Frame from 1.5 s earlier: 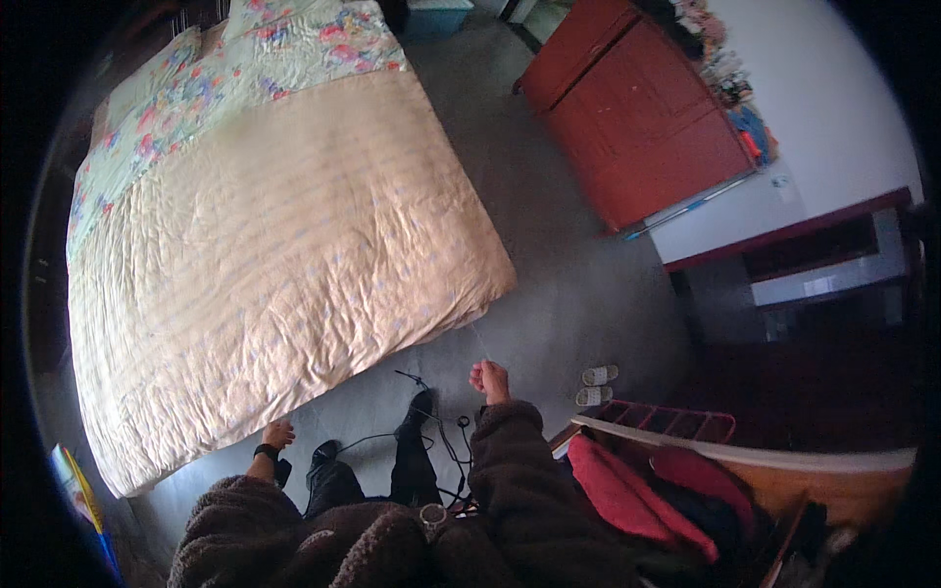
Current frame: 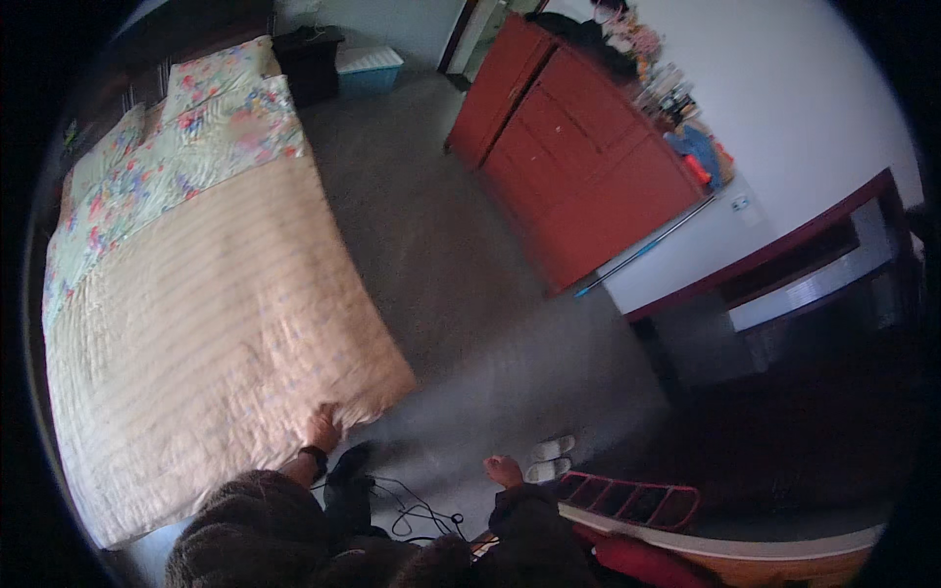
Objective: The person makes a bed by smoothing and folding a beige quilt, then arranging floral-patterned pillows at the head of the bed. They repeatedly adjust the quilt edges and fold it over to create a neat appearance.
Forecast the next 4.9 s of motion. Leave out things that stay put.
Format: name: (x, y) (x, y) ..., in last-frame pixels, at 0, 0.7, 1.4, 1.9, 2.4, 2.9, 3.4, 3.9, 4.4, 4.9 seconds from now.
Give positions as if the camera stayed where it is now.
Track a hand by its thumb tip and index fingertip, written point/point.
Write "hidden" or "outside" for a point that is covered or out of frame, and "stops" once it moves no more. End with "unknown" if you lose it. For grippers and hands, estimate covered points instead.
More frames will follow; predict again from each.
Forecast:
beige quilt with floral side: (191, 294) (191, 294) (191, 294) (191, 294) (179, 213) (190, 185) (186, 137) stops
floral pillow: (221, 73) (221, 73) (221, 73) (221, 73) (221, 73) (221, 73) (221, 73) (221, 73) (221, 73) (207, 57)
left hand: (341, 424)/(340, 407) (364, 331)/(363, 333) (347, 240)/(344, 248) (308, 201)/(304, 206) (293, 182)/(301, 184) (306, 214)/(315, 232) (317, 216)/(320, 227) (302, 125)/(302, 131) (258, 101)/(260, 107) (245, 85)/(246, 98)
right hand: (483, 464)/(487, 467) (536, 291)/(536, 294) (448, 133)/(445, 137) (363, 89)/(362, 88) (294, 89)/(284, 84) (287, 87)/(287, 84) (311, 76)/(311, 78) (332, 90)/(333, 93) (276, 60)/(283, 67) (227, 26)/(221, 32)

